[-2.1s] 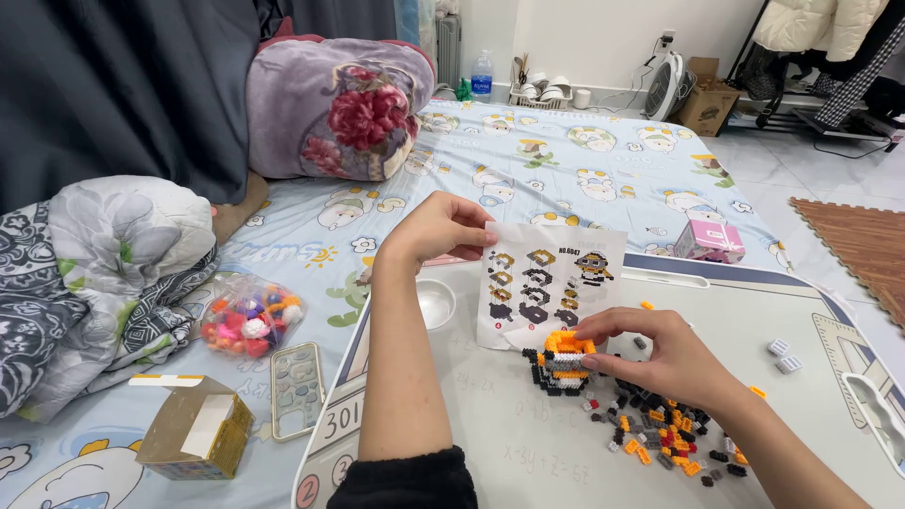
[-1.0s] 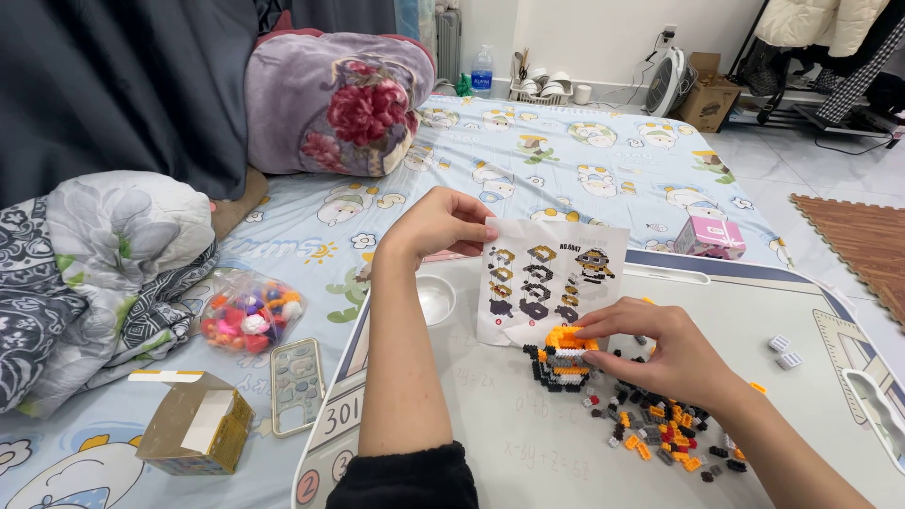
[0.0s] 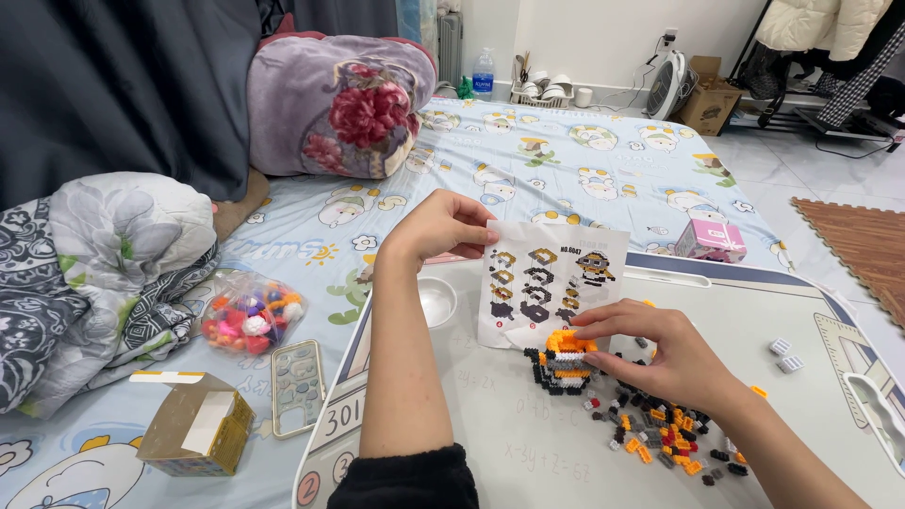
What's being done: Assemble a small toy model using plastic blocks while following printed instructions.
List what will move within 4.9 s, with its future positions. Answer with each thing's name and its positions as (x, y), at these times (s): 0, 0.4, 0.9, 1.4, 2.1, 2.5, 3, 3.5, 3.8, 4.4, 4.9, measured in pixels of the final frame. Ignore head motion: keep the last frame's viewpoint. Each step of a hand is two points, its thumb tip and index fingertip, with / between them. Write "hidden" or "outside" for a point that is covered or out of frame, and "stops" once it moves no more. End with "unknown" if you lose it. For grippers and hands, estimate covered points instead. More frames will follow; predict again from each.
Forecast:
printed instruction sheet: (550, 283) (551, 284) (546, 285) (543, 284) (545, 286) (526, 296) (519, 311) stops
black, grey and orange block model: (563, 372) (563, 372) (563, 372) (563, 372) (563, 372) (563, 372) (566, 362) (576, 344) (580, 346) (581, 354) (576, 362)
orange and white block ring: (571, 346) (571, 347) (569, 347) (569, 346) (571, 348) (572, 348) (576, 335) (586, 314) (589, 312) (587, 319) (600, 301)
small orange and black brick piece: hidden hidden hidden hidden hidden hidden (539, 341) (556, 314) (564, 314) (564, 318) (557, 317)
left hand: (494, 243)/(499, 234) (496, 243)/(499, 234) (496, 242)/(499, 233) (496, 243)/(499, 233) (495, 244)/(497, 235) (472, 258)/(475, 248) (484, 260)/(481, 238) (542, 335)/(553, 309) (555, 335)/(564, 312) (549, 343)/(560, 318) (544, 343)/(562, 317)
right hand: (587, 357)/(573, 336) (586, 358)/(572, 335) (584, 359)/(568, 333) (583, 361)/(568, 328) (585, 363)/(570, 332) (585, 362)/(570, 331) (591, 353)/(579, 320) (597, 326)/(592, 296) (601, 316)/(596, 293) (597, 334)/(596, 306) (611, 316)/(608, 292)

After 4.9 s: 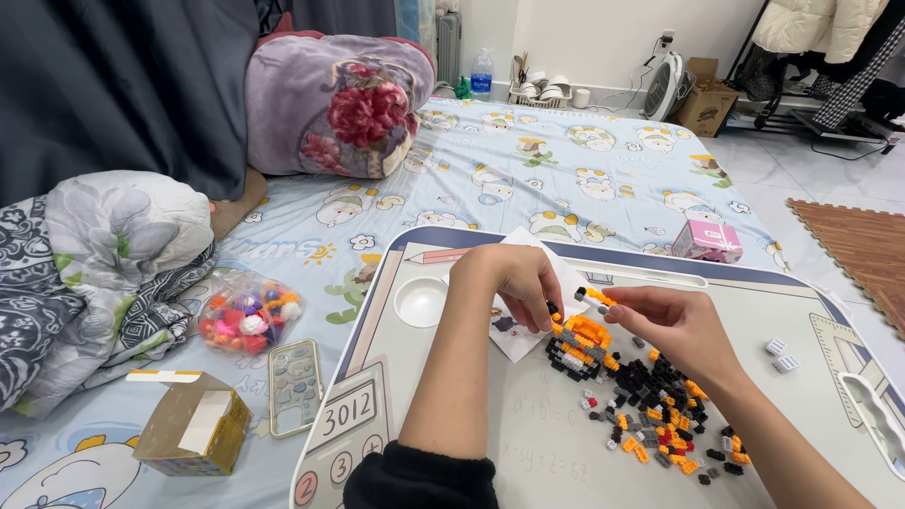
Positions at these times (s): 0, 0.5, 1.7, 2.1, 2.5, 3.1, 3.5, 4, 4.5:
printed instruction sheet: (526, 305) (526, 305) (526, 305) (526, 305) (526, 305) (517, 297) (531, 280) (549, 281) (552, 280)
orange and white block ring: (597, 298) (588, 324) (581, 331) stops
small orange and black brick piece: (554, 314) (487, 292) (532, 305) hidden hidden hidden (461, 226) (477, 214) (476, 214)
left hand: (541, 340)/(559, 314) (475, 313)/(486, 289) (529, 303)/(529, 316) (525, 268)/(509, 266) (495, 256)/(487, 249) (470, 292)/(435, 270) (485, 246)/(479, 246) (504, 230)/(502, 232) (504, 230)/(500, 232)
right hand: (608, 313)/(605, 289) (598, 342)/(603, 314) (591, 346)/(592, 318) (587, 348)/(593, 322) (585, 354)/(580, 314) stops

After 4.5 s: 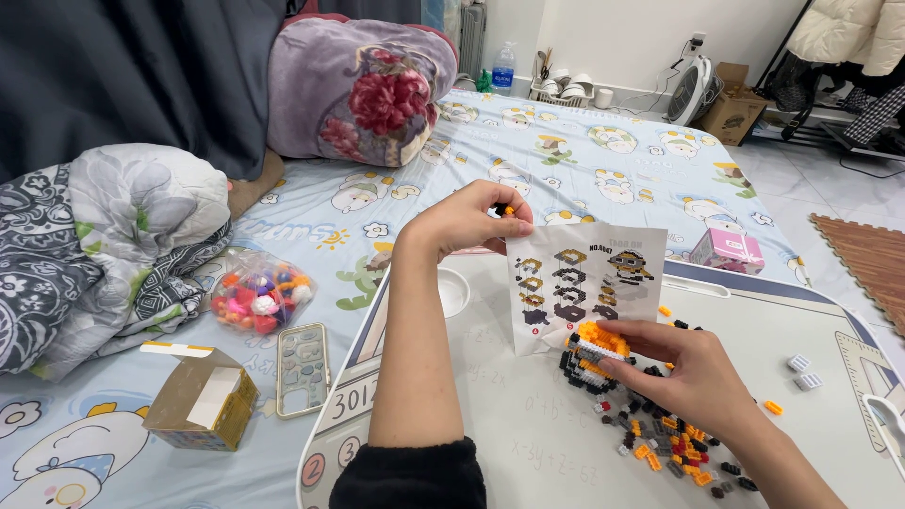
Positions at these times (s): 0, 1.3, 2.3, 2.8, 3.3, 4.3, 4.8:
printed instruction sheet: (584, 286) (583, 286) (583, 287) (577, 292) (554, 332) stops
orange and white block ring: (600, 341) (601, 342) (603, 339) (605, 338) (603, 348) (601, 313) (594, 326)
small orange and black brick piece: (502, 211) (502, 212) (503, 212) (502, 217) (516, 249) (543, 315) (574, 305)
left hand: (530, 229)/(526, 231) (528, 232)/(524, 232) (528, 232)/(524, 232) (526, 236)/(522, 235) (475, 235)/(499, 243) (536, 328)/(541, 313) (576, 335)/(580, 309)
right hand: (606, 365)/(599, 324) (605, 369)/(599, 326) (612, 364)/(603, 325) (612, 363)/(605, 322) (610, 375)/(599, 331) (605, 333)/(601, 299) (577, 309)/(571, 296)

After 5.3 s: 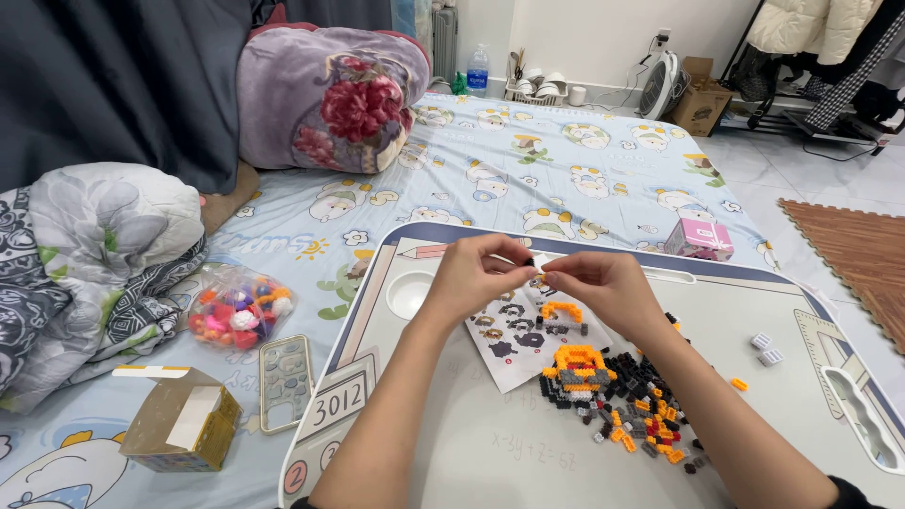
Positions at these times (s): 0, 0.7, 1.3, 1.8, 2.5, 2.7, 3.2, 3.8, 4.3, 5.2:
orange and white block ring: (561, 317) (560, 321) (562, 308) (557, 304) (559, 302) (559, 301) (558, 303) (560, 300) (565, 292) (555, 299)
left hand: (532, 282)/(532, 258) (442, 257)/(438, 260) (455, 294)/(454, 285) (466, 280)/(472, 272) (475, 281)/(482, 271) (477, 279)/(486, 270) (479, 276)/(490, 267) (477, 268)/(487, 255) (463, 256)/(490, 247) (488, 288)/(486, 276)
right hand: (547, 281)/(543, 267) (572, 341)/(574, 309) (578, 329)/(571, 291) (572, 326)/(567, 290) (573, 325)/(569, 285) (573, 325)/(570, 284) (570, 325)/(564, 286) (573, 325)/(570, 285) (573, 321)/(575, 279) (551, 325)/(552, 299)

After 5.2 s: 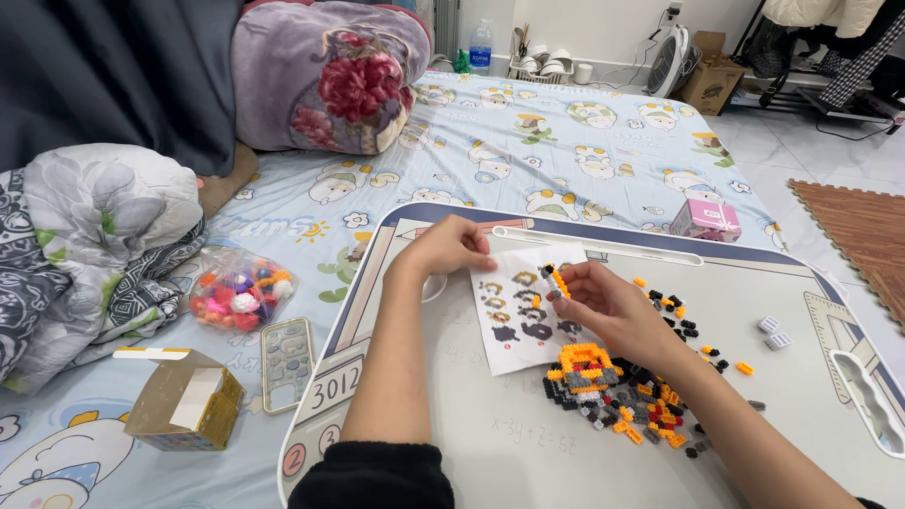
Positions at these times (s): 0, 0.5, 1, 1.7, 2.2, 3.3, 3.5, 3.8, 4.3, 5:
printed instruction sheet: (529, 308) (533, 295) (535, 295) (540, 295) stops
orange and white block ring: (559, 283) (557, 286) (559, 284) (576, 254) (576, 256) (570, 288) (573, 291) (578, 307) (590, 352) (587, 361)
left hand: (491, 271)/(489, 259) (501, 245)/(497, 232) (505, 247)/(499, 232) (517, 241)/(511, 226) (516, 244)/(511, 231) (520, 243)/(517, 229) (517, 242)/(514, 230) (513, 243)/(512, 232) (505, 241)/(505, 239) (502, 242)/(504, 239)
right hand: (555, 309)/(556, 283) (553, 315)/(550, 287) (556, 312)/(554, 281) (568, 288)/(569, 248) (580, 288)/(581, 243) (576, 321)/(575, 274) (579, 323)/(576, 276) (588, 334)/(583, 293) (596, 379)/(594, 348) (599, 385)/(589, 353)

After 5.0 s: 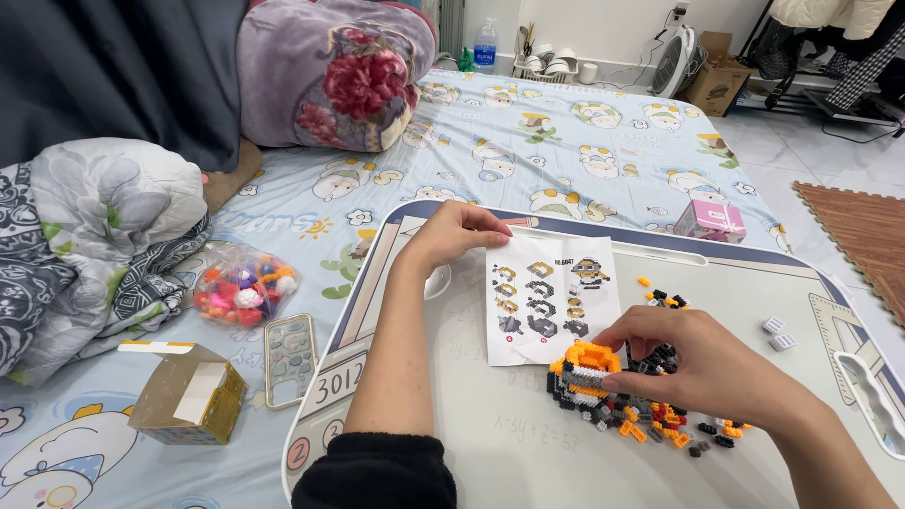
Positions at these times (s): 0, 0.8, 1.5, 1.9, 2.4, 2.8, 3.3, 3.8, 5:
printed instruction sheet: (550, 298) (534, 266) stops
black, grey and orange block model: (581, 385) (581, 385) (615, 354) (629, 306) (627, 305) (634, 305) (649, 290) (653, 288) (630, 312)
orange and white block ring: (591, 362) (587, 362) (619, 336) (628, 332) (623, 333) (629, 334) (642, 320) (646, 318) (619, 337)
left hand: (507, 241)/(508, 238) (603, 355)/(553, 363) (630, 347)/(599, 326) (624, 359)/(619, 307) (623, 350)/(613, 310) (632, 350)/(617, 313) (634, 347)/(619, 281) (633, 331)/(626, 291) (627, 356)/(633, 274)
right hand: (603, 386)/(593, 354) (598, 381)/(581, 359) (633, 356)/(615, 333) (639, 355)/(638, 308) (632, 351)/(636, 310) (637, 352)/(640, 309) (660, 342)/(674, 315) (665, 343)/(681, 315) (641, 350)/(647, 336)

